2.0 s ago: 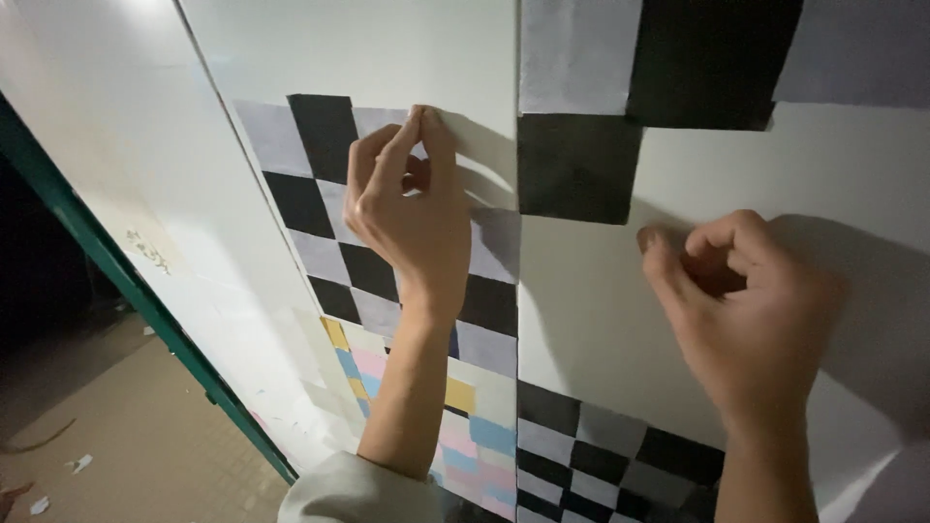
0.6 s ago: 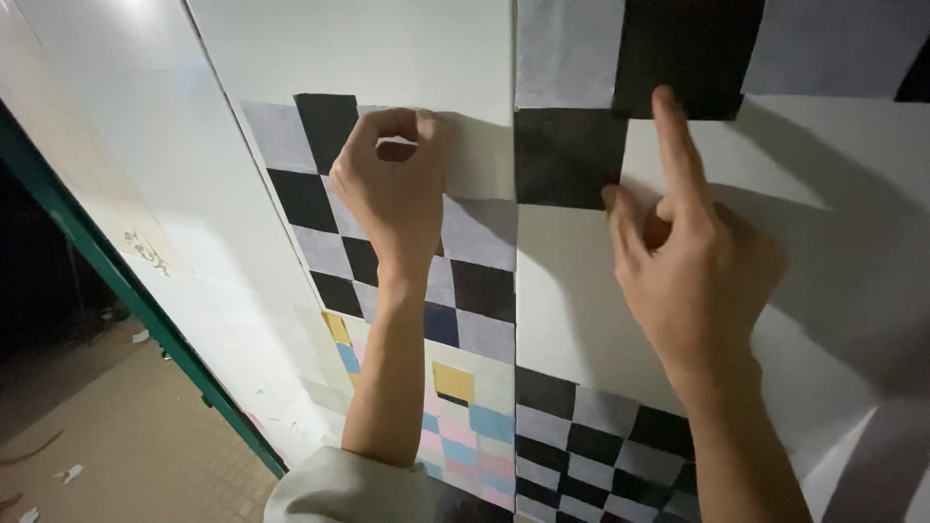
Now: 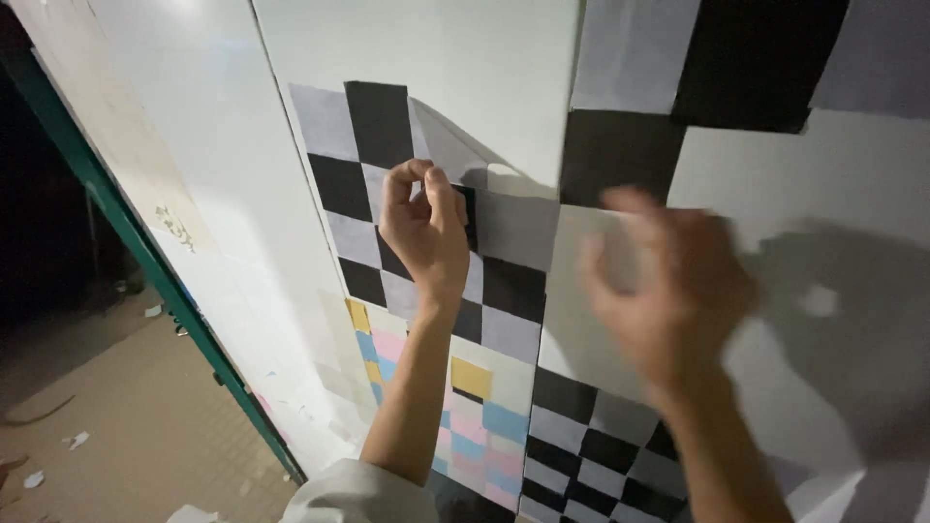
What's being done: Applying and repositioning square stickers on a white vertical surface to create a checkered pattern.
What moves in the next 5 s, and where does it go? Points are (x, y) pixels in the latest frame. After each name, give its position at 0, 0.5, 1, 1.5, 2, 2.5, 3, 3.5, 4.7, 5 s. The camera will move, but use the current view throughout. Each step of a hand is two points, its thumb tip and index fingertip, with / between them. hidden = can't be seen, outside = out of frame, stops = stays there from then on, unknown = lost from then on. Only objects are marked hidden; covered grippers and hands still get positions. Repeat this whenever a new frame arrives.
light gray square sticker: (440, 145) (429, 147) (448, 224) (708, 205) (726, 177) (727, 173) stops
left hand: (432, 172)/(437, 181) (398, 188)/(387, 188) (445, 208)/(441, 208) (648, 211)/(616, 196) (672, 153)/(628, 185) (680, 143)/(633, 183) (702, 121)/(630, 172) (710, 117)/(635, 164) (731, 121)/(634, 173) (713, 146)/(638, 180)
right hand: (602, 218)/(623, 195) (464, 141)/(455, 157) (486, 222)/(476, 206) (743, 208)/(735, 191) (746, 182)/(753, 152) (753, 173)/(756, 143) (750, 165)/(756, 127) (758, 161)/(764, 136) (790, 118)/(845, 159) (777, 137)/(844, 183)

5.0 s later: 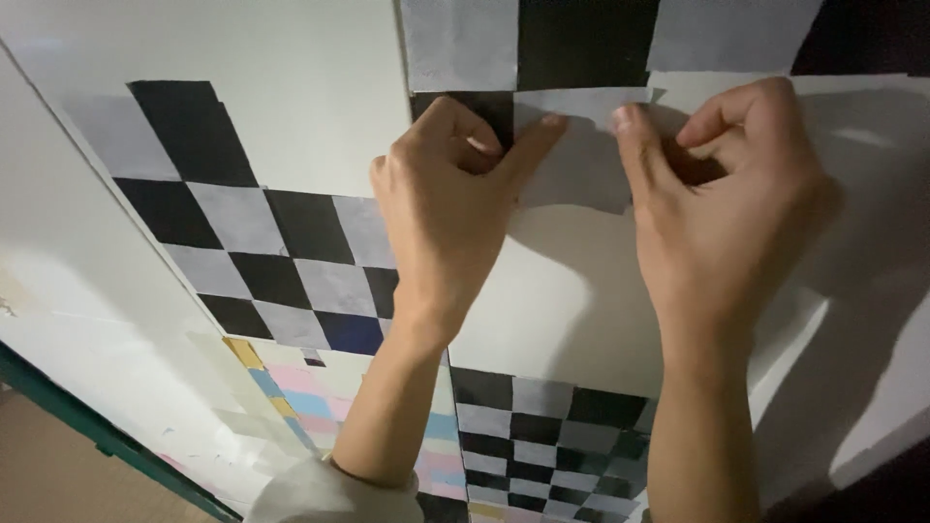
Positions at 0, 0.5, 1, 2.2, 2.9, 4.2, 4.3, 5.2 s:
left hand: (560, 123)/(490, 170) (542, 158)/(487, 183) (561, 175)/(565, 175) (525, 122)/(528, 184) (527, 117)/(522, 184) (532, 179)/(469, 215) (519, 192)/(462, 216) (148, 162)/(51, 137)
right hand: (625, 104)/(690, 148) (619, 173)/(680, 196) (642, 161)/(683, 156) (621, 125)/(635, 124) (630, 123)/(631, 113) (634, 194)/(664, 143) (642, 203)/(671, 158) (521, 213)/(589, 132)

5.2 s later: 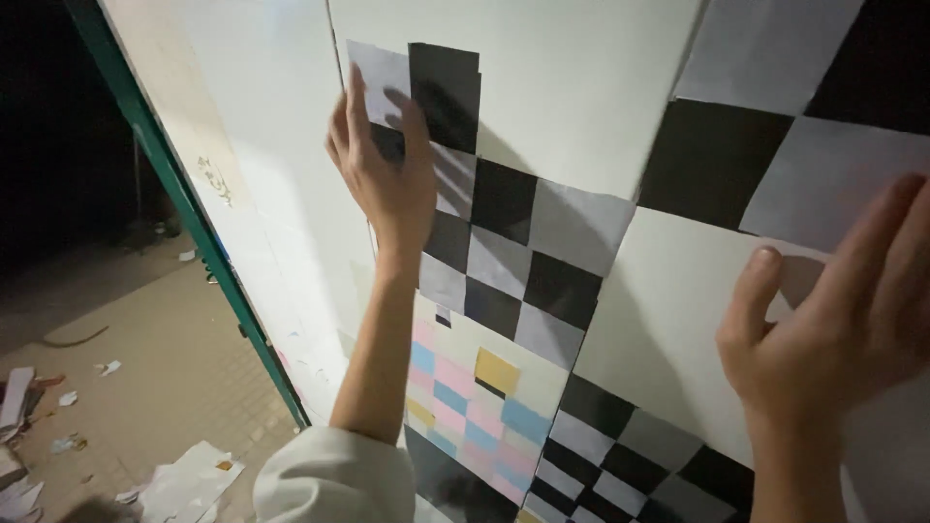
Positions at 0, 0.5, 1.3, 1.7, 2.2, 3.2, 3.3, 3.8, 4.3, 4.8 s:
black square sticker: (445, 97) (445, 97) (456, 99) (458, 105) (457, 110) (457, 106) (455, 103) (457, 110) (455, 143) (508, 350)
left hand: (414, 110)/(366, 75) (407, 62)/(417, 41) (410, 121)/(427, 97) (432, 82)/(427, 49) (421, 94)/(437, 93) (419, 96)/(441, 88) (427, 79)/(441, 77) (426, 86)/(448, 81) (421, 151)/(428, 151) (533, 336)/(505, 318)
right hand: (774, 243)/(907, 177) (781, 246)/(900, 177) (792, 253)/(903, 184) (788, 253)/(904, 187) (798, 255)/(901, 189) (793, 252)/(904, 191) (789, 247)/(901, 192) (800, 254)/(898, 194) (794, 255)/(896, 192) (638, 382)/(624, 337)

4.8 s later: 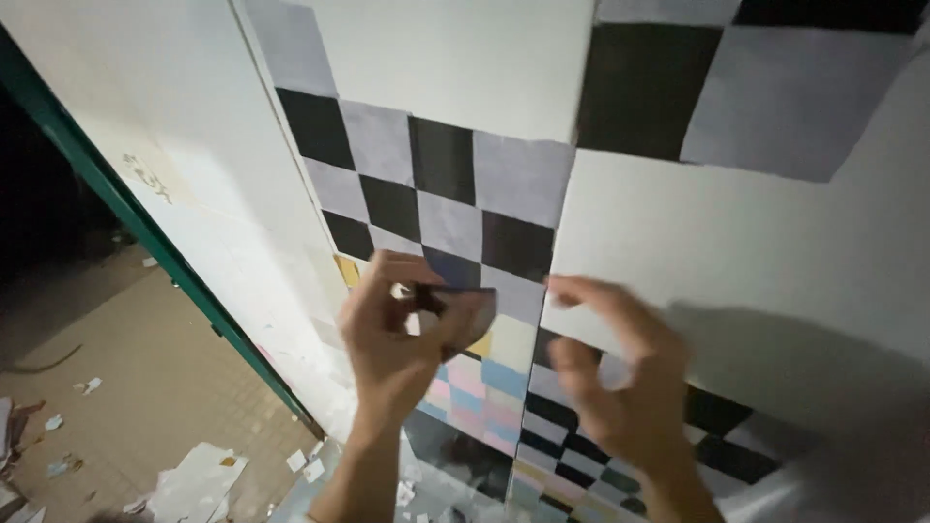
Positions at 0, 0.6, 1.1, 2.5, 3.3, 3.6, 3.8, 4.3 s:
black square sticker: (455, 315) (512, 364) (524, 358) (569, 358) (594, 368) (572, 359) (605, 367) (692, 374)
left hand: (471, 298)/(438, 284) (535, 343)/(497, 340) (548, 339)/(510, 335) (579, 367)/(542, 326) (584, 381)/(534, 306) (593, 372)/(599, 380) (600, 383)/(607, 374) (688, 391)/(661, 407)
right hand: (572, 330)/(561, 286) (566, 369)/(565, 320) (571, 371)/(575, 361) (661, 382)/(661, 353) (625, 384)/(627, 378) (602, 388)/(613, 360) (611, 388)/(642, 346) (738, 372)/(741, 356)

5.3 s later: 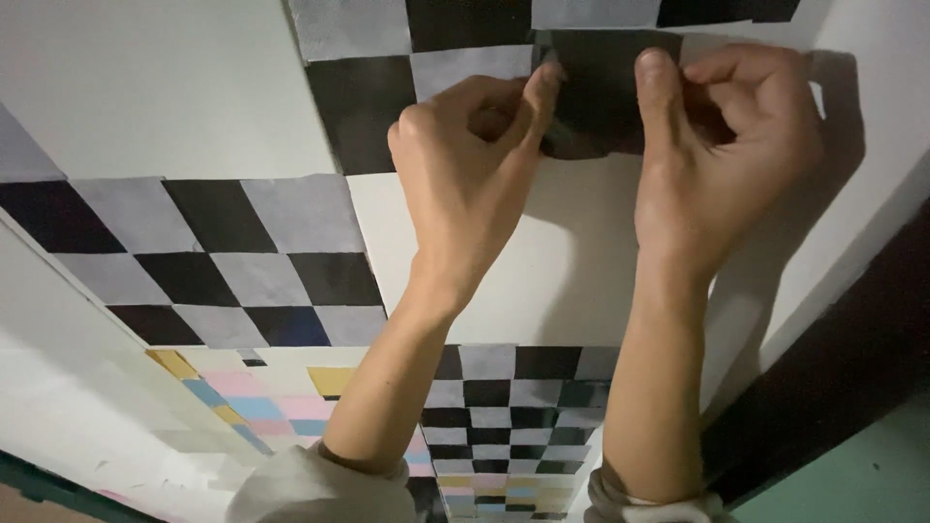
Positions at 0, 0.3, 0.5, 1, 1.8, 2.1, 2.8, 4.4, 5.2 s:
black square sticker: (602, 92) (600, 90) (599, 91) (593, 93) (592, 92) (590, 89) (560, 95) stops
light gray square sticker: (20, 150) (20, 150) (20, 150) (20, 150) (20, 150) (20, 150) (20, 150) (20, 150) outside
left hand: (553, 73)/(541, 122) (550, 65)/(539, 135) (548, 63)/(534, 149) (544, 38)/(490, 153) (547, 59)/(520, 165) (536, 116)/(500, 177) (610, 136)/(631, 57) (30, 182)/outside outside
right hand: (653, 53)/(687, 78) (654, 40)/(681, 78) (657, 29)/(685, 74) (656, 33)/(685, 78) (662, 22)/(686, 94) (682, 10)/(681, 95) (649, 112)/(673, 154) unknown

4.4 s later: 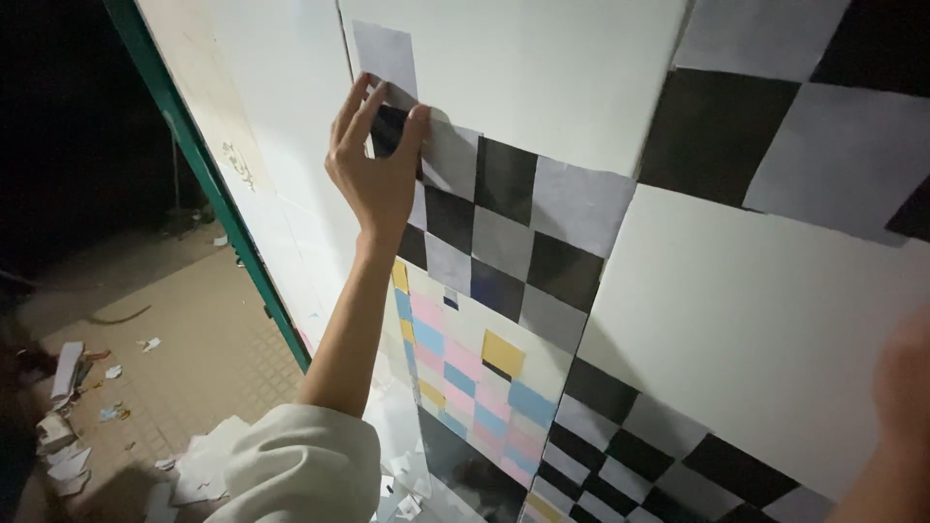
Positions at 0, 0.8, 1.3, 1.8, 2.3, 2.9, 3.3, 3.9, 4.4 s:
light gray square sticker: (387, 61) (379, 59) (335, 61) (447, 221) outside outside outside outside outside
left hand: (419, 109)/(385, 83) (382, 95)/(382, 99) (308, 114)/(316, 105) (484, 317)/(504, 272) (816, 490)/(824, 417) outside outside outside outside

